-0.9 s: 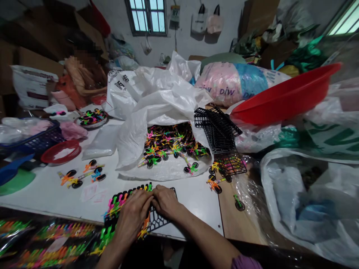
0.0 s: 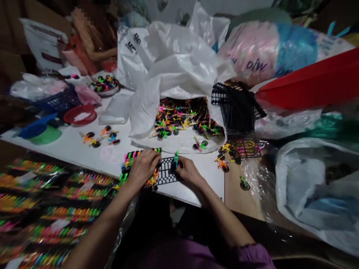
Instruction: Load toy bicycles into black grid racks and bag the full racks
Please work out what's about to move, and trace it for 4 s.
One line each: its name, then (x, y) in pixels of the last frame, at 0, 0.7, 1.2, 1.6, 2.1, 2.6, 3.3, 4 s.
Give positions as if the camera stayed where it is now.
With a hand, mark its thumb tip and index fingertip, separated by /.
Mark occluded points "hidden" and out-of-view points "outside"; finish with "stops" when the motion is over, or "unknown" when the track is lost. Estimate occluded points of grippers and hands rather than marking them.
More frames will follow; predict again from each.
black grid rack with toy bicycles: (150, 170) (149, 174) (150, 172) (150, 169) (152, 172) (151, 178) (159, 179) (161, 181)
green and blue toy bicycle: (176, 161) (169, 161) (164, 175) (160, 172) hidden hidden hidden hidden
green and pink toy bicycle: (200, 146) (200, 146) (200, 146) (200, 146) (190, 147) (179, 148) (179, 165) (190, 162)
left hand: (160, 157)/(160, 159) (166, 171)/(160, 176) (158, 185)/(161, 178) (159, 185)/(163, 179) (162, 161)/(162, 160) (163, 168)/(163, 167) (177, 155)/(173, 155) (192, 153)/(190, 154)
right hand: (178, 166)/(175, 165) (167, 171)/(168, 171) (166, 180)/(163, 179) (162, 182)/(160, 182) (193, 139)/(192, 138) (184, 154)/(186, 153) (179, 168)/(179, 165) (194, 165)/(190, 162)

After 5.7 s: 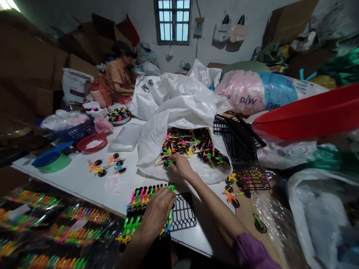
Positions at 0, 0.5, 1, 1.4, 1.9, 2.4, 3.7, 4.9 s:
black grid rack with toy bicycles: (160, 211) (160, 210) (163, 213) (162, 204) (166, 211) (160, 205) stops
orange and blue toy bicycle: (169, 161) (186, 177) (191, 180) (190, 190) (203, 193) (180, 210) (173, 207) hidden
green and pink toy bicycle: hidden hidden hidden hidden (181, 162) (181, 162) (187, 167) (183, 190)
left hand: (175, 197)/(177, 200) (175, 197)/(178, 200) (177, 197)/(177, 199) (187, 186)/(181, 177) (178, 192)/(175, 183) (178, 220)/(179, 209) (171, 219)/(177, 215) (182, 195)/(182, 190)
right hand: (171, 166)/(168, 165) (191, 184)/(187, 183) (194, 182)/(196, 183) (192, 200)/(194, 196) (190, 207)/(192, 207) (181, 219)/(174, 212) (191, 170)/(192, 172) (183, 197)/(177, 191)

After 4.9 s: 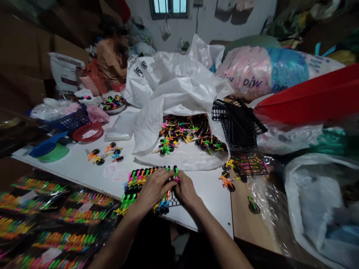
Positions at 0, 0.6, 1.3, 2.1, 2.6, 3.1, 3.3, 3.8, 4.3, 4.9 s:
green and pink toy bicycle: (176, 176) (168, 168) (169, 169) (169, 169) hidden hidden hidden hidden hidden hidden
yellow and green toy bicycle: hidden hidden hidden (204, 148) (195, 156) (193, 147) (188, 171) (175, 190) (173, 188) (171, 187)
left hand: (175, 181)/(176, 176) (170, 177)/(172, 180) (171, 179)/(172, 182) (172, 176)/(172, 177) (171, 172)/(171, 174) (172, 173)/(171, 174) (172, 173)/(171, 174) (171, 202)/(174, 192) (177, 202)/(179, 197) (173, 198)/(175, 196)
right hand: (178, 182)/(172, 177) (172, 175)/(172, 175) (187, 166)/(187, 166) (206, 155)/(204, 153) (199, 164)/(199, 162) (199, 155)/(198, 154) (189, 181)/(186, 179) (175, 199)/(174, 194) (177, 199)/(173, 197) (173, 197)/(170, 195)

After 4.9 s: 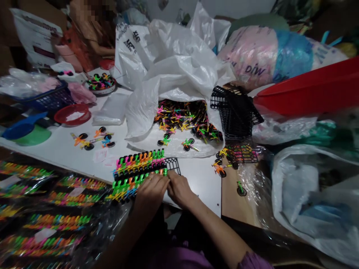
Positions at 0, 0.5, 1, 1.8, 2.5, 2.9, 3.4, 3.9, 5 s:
black grid rack with toy bicycles: (146, 175) (145, 179) (146, 178) (141, 176) (141, 178) (141, 174) (144, 177) (142, 179) (141, 181)
green and yellow toy bicycle: (188, 143) (193, 145) (177, 164) (165, 154) hidden hidden hidden hidden hidden
green and yellow toy bicycle: (164, 140) (164, 140) (164, 140) (164, 140) (164, 140) (166, 143) (198, 164) stops
left hand: (167, 184)/(170, 181) (163, 190)/(166, 190) (158, 167)/(161, 161) (167, 164)/(170, 163) (163, 164)/(168, 162) (166, 166)/(168, 164) (167, 165)/(167, 165) (165, 165)/(165, 167) (100, 154)/(107, 153)
right hand: (167, 182)/(165, 180) (195, 148)/(196, 147) (171, 169)/(168, 165) (169, 169)/(163, 164) (171, 148)/(167, 145) (170, 148)/(168, 146) (207, 142)/(204, 140) (190, 141)/(189, 140) (188, 166)/(186, 159)

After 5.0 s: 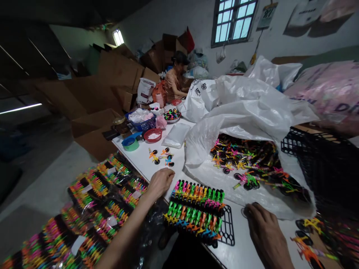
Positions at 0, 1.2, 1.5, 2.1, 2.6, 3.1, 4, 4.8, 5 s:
black grid rack with toy bicycles: (199, 214) (197, 208) (196, 206) (200, 219) (212, 219) (201, 215) (202, 216) (205, 215) (204, 214)
pink toy bicycle: hidden (242, 176) (246, 182) (237, 194) stops
orange and yellow toy bicycle: (307, 250) (307, 250) (307, 250) (300, 243) (237, 224) (247, 235) (231, 236) (233, 227) (234, 230)
right hand: (250, 218)/(246, 207) (246, 182)/(241, 178) (248, 190)/(242, 185) (344, 268)/(324, 245) (239, 236)/(235, 229) (237, 238)/(242, 241) (229, 246)/(226, 246) (222, 237)/(221, 233) (233, 224)/(227, 221)

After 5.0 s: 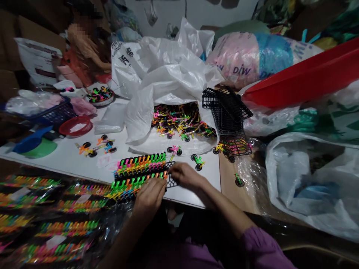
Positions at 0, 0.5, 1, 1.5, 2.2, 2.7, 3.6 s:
pink toy bicycle: (174, 150) (179, 153) (176, 156) (173, 159) (165, 151) stops
green and orange toy bicycle: (186, 137) (186, 137) (186, 137) (186, 137) (184, 135) (182, 150) (167, 169)
left hand: (163, 187)/(168, 183) (162, 188)/(167, 181) (162, 179)/(165, 172) (172, 163)/(172, 157) (170, 163)/(171, 163) (165, 155)/(164, 154) (169, 178)/(172, 174)
right hand: (171, 172)/(167, 173) (185, 162)/(183, 162) unknown

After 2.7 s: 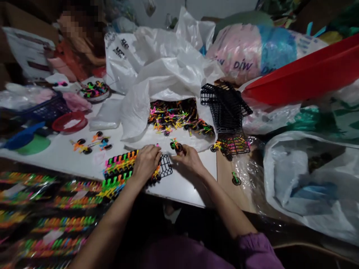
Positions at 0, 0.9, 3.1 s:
green and orange toy bicycle: (179, 148) (163, 167) hidden
left hand: (161, 153)/(160, 152) (164, 177)/(167, 173) (164, 165)/(169, 163)
right hand: (174, 155)/(178, 153) (167, 177)/(164, 175) (169, 165)/(169, 164)

